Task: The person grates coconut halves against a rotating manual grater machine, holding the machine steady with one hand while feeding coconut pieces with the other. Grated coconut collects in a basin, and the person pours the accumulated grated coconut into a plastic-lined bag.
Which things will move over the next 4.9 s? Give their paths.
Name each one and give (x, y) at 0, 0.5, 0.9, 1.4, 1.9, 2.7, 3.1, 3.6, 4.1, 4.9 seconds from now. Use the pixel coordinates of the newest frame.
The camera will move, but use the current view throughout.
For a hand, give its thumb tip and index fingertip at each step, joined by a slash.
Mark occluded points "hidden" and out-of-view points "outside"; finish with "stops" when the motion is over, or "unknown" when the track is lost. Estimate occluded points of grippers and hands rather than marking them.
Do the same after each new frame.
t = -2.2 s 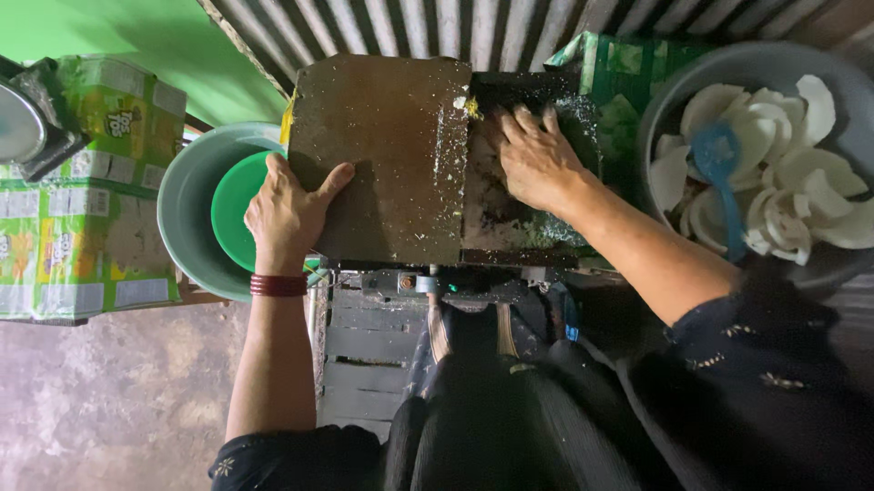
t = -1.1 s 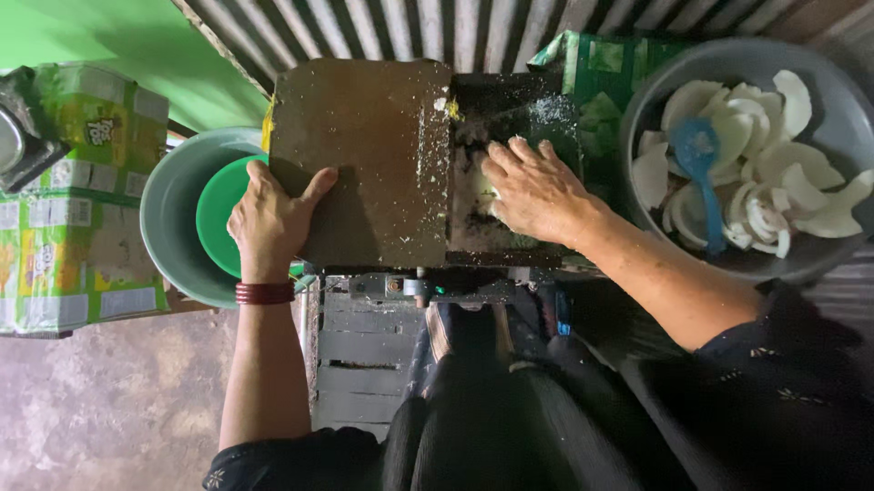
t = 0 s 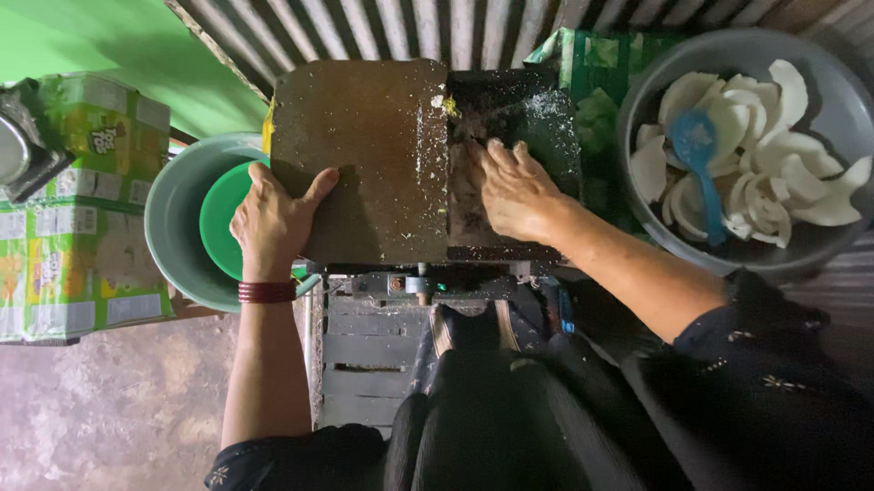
handful of white coconut pieces: (489, 172) (489, 169) (493, 169) (506, 142) hidden hidden hidden hidden hidden hidden
right hand: (497, 199)/(487, 166) (496, 199)/(498, 179) (510, 209)/(514, 193) (508, 193)/(510, 184) (503, 199)/(508, 193) (506, 191)/(509, 188) (502, 192)/(506, 198) (503, 199)/(501, 182) (500, 199)/(506, 198) (610, 127)/(601, 119)

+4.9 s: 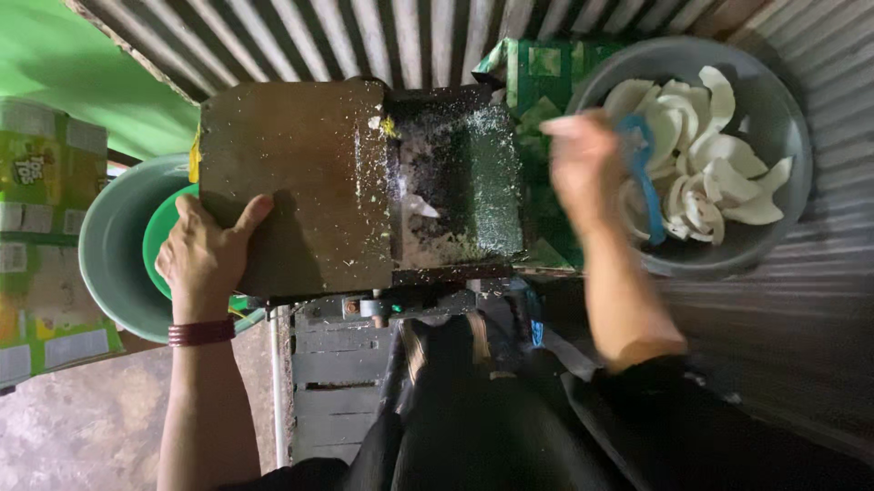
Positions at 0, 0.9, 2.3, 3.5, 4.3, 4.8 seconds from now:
right hand: (552, 138)/(542, 130) (452, 185)/(441, 176) (445, 191)/(450, 191) (451, 240)/(456, 235) (446, 213)/(452, 216) (458, 214)/(448, 203)

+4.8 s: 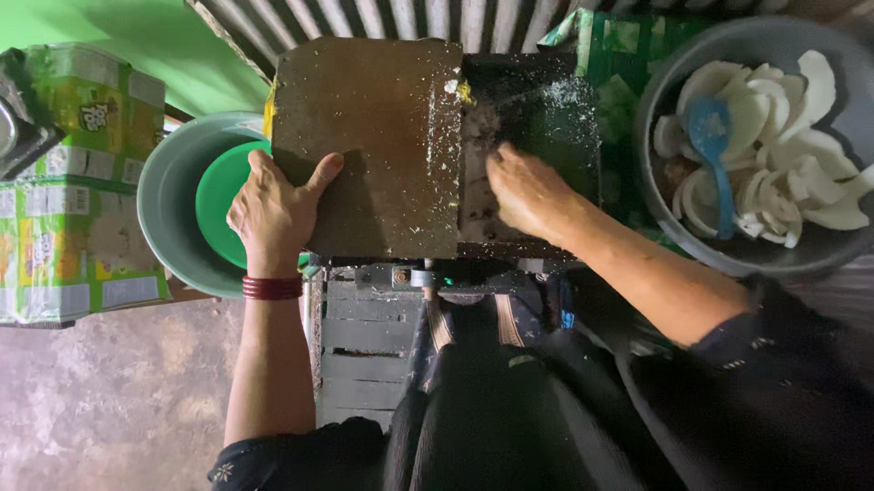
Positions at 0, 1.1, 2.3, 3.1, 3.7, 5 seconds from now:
blue plastic scoop: (712, 140) (712, 140) (712, 140) (712, 140) (712, 140) (583, 299)
bunch of white coconut slices: (728, 98) (728, 98) (686, 72) (526, 148) (507, 153) hidden
left hand: (343, 161)/(274, 178) (332, 164)/(265, 180) (338, 160)/(271, 173) (343, 158)/(273, 169) (345, 160)/(275, 171) (216, 343)/(197, 346)
right hand: (516, 193)/(507, 181) (597, 106)/(607, 101) (689, 85)/(700, 62) (519, 185)/(504, 139) (516, 192)/(514, 159) (593, 244)/(587, 252)

